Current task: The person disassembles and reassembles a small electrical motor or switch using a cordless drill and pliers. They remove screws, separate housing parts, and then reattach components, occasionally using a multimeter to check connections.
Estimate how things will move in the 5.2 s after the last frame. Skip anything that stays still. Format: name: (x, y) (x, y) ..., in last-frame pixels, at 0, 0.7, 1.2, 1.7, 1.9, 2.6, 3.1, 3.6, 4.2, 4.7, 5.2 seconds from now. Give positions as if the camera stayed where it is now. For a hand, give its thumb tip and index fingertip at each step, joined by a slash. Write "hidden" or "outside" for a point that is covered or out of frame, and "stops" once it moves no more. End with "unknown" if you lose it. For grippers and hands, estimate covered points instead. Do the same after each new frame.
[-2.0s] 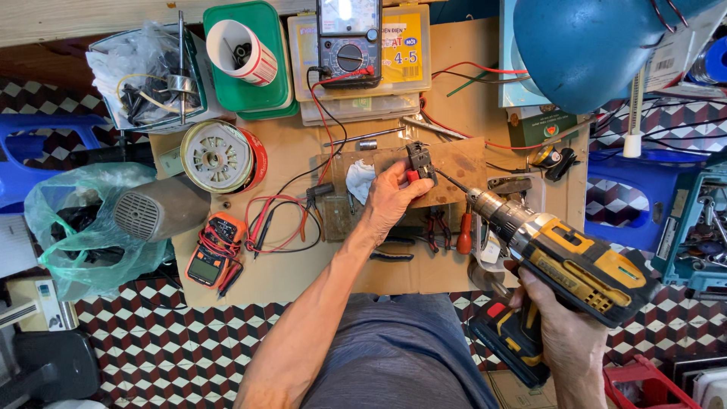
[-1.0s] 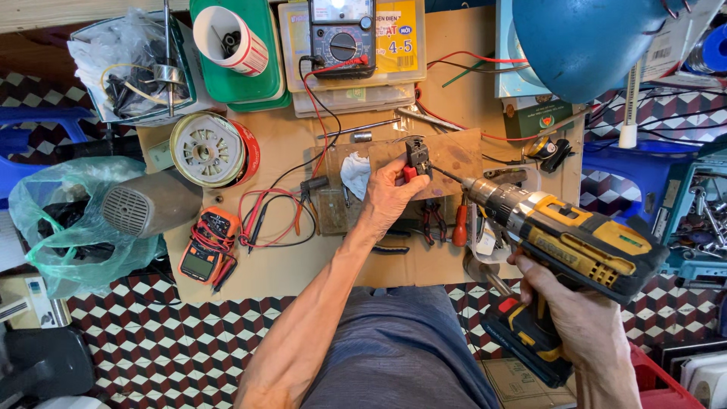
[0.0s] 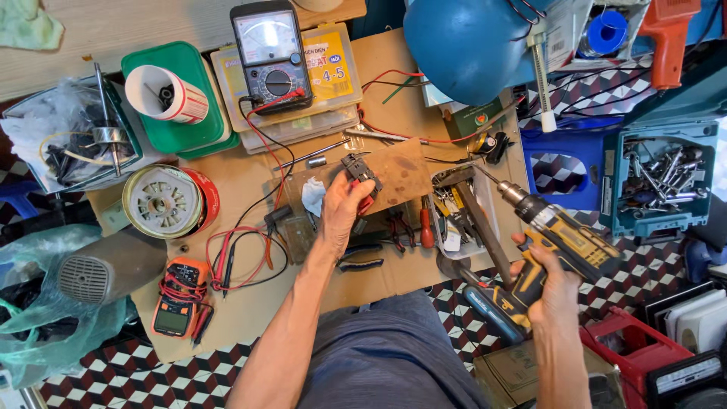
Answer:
yellow and black cordless drill: (557, 236) (491, 207) stops
black and red trigger switch: (360, 178) (313, 217) (290, 244) (274, 254) (280, 249) (367, 201) (386, 166) (374, 169) (381, 188) (391, 183) (388, 179)
metal tube with round disc base: (457, 268) (457, 268) (471, 275) (486, 282) (492, 285) (499, 282) (570, 311) (598, 224) (561, 168) (548, 170) (534, 178)
left hand: (366, 181)/(370, 173) (307, 204)/(313, 197) (278, 232)/(284, 222) (263, 241)/(273, 235) (270, 237)/(279, 233) (367, 185)/(370, 181) (384, 150)/(386, 151) (378, 146)/(377, 148) (381, 171)/(380, 167) (390, 167)/(389, 163) (390, 164)/(388, 162)
right hand: (531, 246)/(536, 230) (475, 216)/(469, 217) (482, 249)/(483, 244) (479, 273)/(499, 265) (478, 278)/(488, 268) (493, 273)/(499, 273) (579, 309)/(578, 310) (602, 226)/(607, 220) (565, 162)/(575, 157) (546, 172)/(558, 155) (546, 151)/(554, 130)

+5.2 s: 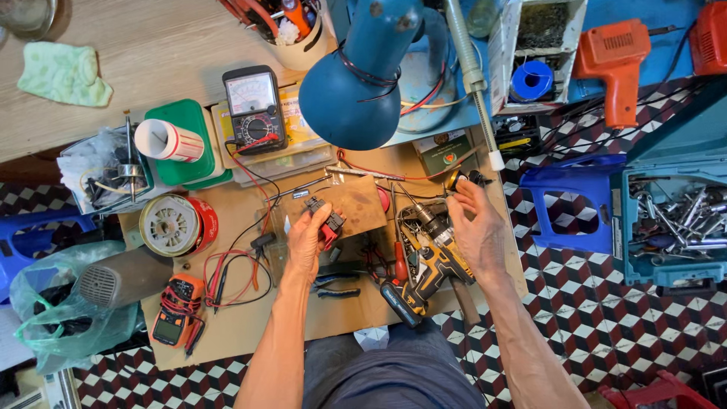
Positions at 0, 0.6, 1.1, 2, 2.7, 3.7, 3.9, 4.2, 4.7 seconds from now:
black and red trigger switch: (326, 222) (314, 238) (283, 264) (253, 276) (265, 215) (189, 78) (193, 48) (185, 42) (168, 36)
metal tube with round disc base: (471, 227) (456, 235) stops
red-handled scissors: (252, 14) (252, 14) (252, 14) (252, 14) (252, 14) (252, 14) (252, 14) (216, 34) (195, 25)
left hand: (325, 208)/(330, 207) (300, 229)/(317, 223) (275, 266)/(289, 255) (244, 274)/(263, 264) (262, 214)/(279, 210) (211, 57)/(170, 49) (217, 31)/(179, 28) (207, 37)/(205, 42) (184, 42)/(188, 28)
right hand: (451, 201)/(462, 183) (422, 273)/(435, 255) (329, 292)/(339, 269) (264, 269)/(271, 267) (314, 194)/(316, 186) (252, 202)/(261, 207) (252, 201)/(259, 205) (252, 201)/(259, 202) (254, 200)/(260, 199)

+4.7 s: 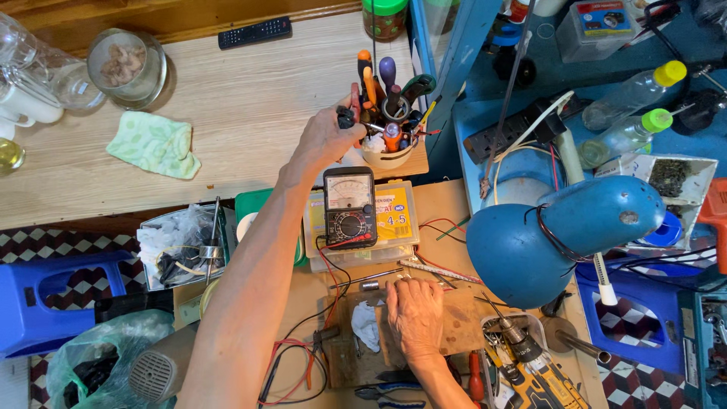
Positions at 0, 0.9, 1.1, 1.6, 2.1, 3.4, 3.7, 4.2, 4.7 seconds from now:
black and red trigger switch: (345, 117) (368, 182) (385, 183) (407, 173) (414, 154) (350, 153) (306, 287) outside (400, 381)
small blue-handled screwdriver: hidden hidden hidden hidden hidden (387, 154) (363, 257) (407, 355) outside
left hand: (363, 126)/(364, 110) (384, 179)/(376, 173) (400, 182)/(389, 165) (418, 171)/(405, 148) (412, 164)/(406, 145) (374, 160)/(362, 153) (342, 275)/(334, 263) outside/(371, 395) (394, 355)/(401, 349)
right hand: (390, 286)/(397, 285) (392, 286)/(398, 288) (393, 288)/(399, 289) (394, 285)/(401, 288) (394, 283)/(400, 285) (395, 282)/(402, 288) (397, 289)/(402, 291) (416, 355)/(408, 328) outside/(495, 383)

